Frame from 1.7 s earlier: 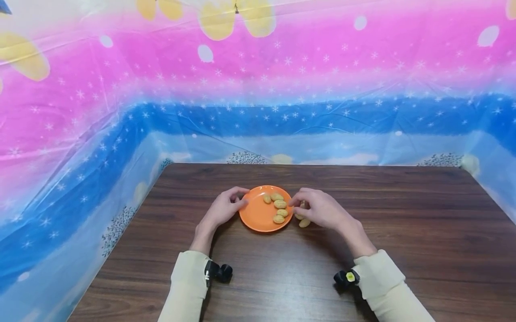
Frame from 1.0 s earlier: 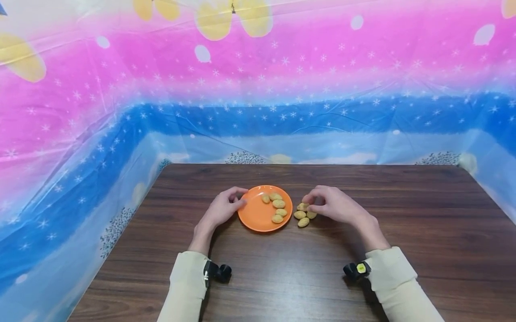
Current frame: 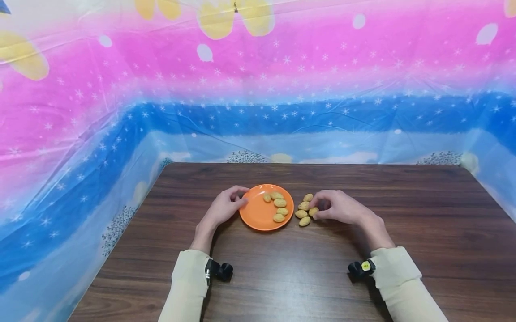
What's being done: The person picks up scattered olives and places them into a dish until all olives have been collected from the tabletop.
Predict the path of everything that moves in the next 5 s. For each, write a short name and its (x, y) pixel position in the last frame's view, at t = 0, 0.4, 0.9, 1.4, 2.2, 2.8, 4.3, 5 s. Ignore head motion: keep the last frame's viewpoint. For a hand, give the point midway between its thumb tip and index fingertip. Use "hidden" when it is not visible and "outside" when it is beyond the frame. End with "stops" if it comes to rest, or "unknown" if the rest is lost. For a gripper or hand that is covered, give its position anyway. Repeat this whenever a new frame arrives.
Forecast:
yellow-green olive: (314, 212) (312, 210) (311, 208) (305, 208) (281, 202) (263, 196) (257, 200) (257, 200)
right hand: (304, 209) (302, 207) (301, 205) (296, 206) (273, 201) (256, 196) (264, 187) (287, 187)

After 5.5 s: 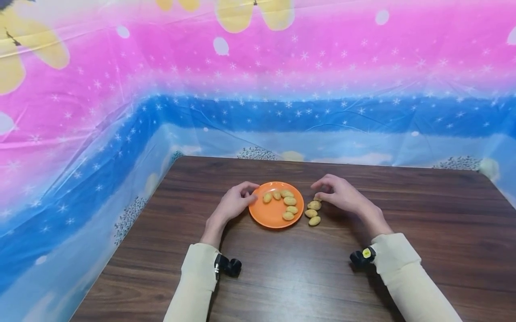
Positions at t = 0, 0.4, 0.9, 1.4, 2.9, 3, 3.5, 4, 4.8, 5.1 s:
yellow-green olive: (318, 198) (318, 198) (317, 194) (307, 193) (270, 205) stops
right hand: (306, 190) (311, 193) (309, 191) (299, 191) (263, 202) (262, 202) (261, 202) (273, 201) (296, 199) (302, 199)

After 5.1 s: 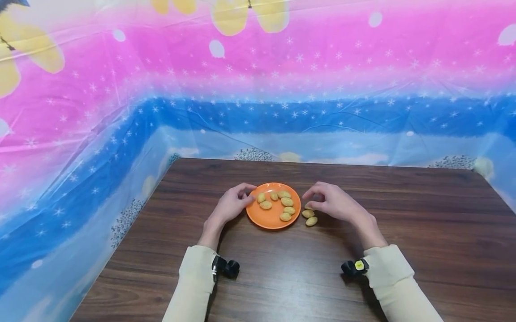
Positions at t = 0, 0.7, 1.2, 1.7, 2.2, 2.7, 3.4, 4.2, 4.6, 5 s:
yellow-green olive: (310, 206) (311, 205) (312, 203) (309, 198) (293, 196) (279, 200) (274, 205) stops
right hand: (299, 200) (304, 201) (304, 198) (302, 196) (287, 193) (273, 198) (267, 202) (283, 197) (291, 200) (298, 206)

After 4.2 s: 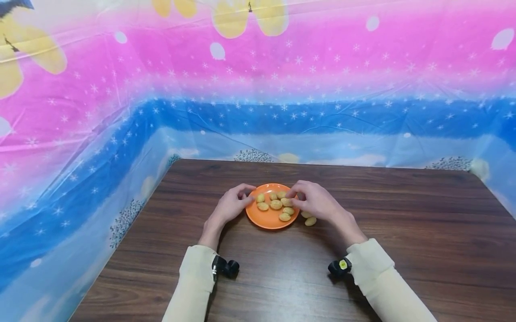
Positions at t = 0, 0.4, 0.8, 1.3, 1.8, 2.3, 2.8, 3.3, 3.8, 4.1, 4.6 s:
yellow-green olive: (306, 215) (306, 215) (306, 215) (306, 215) (307, 213) (303, 209) (283, 207) (266, 213) (262, 217) stops
right hand: (282, 197) (290, 201) (297, 207) (301, 209) (301, 209) (297, 204) (277, 204) (261, 209) (258, 212) (266, 207) (283, 205)

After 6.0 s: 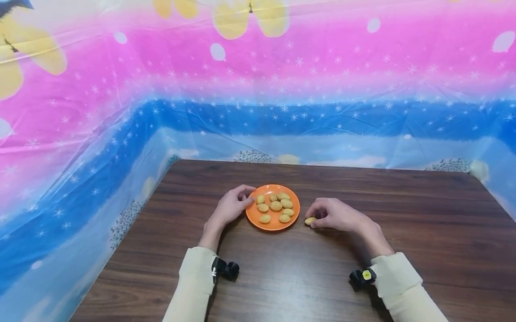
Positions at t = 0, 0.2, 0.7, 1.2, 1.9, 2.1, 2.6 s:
yellow-green olive: (310, 221) (310, 220) (302, 214) (282, 212) (273, 216) stops
right hand: (301, 218) (301, 218) (292, 213) (274, 210) (266, 214) (265, 214) (285, 206)

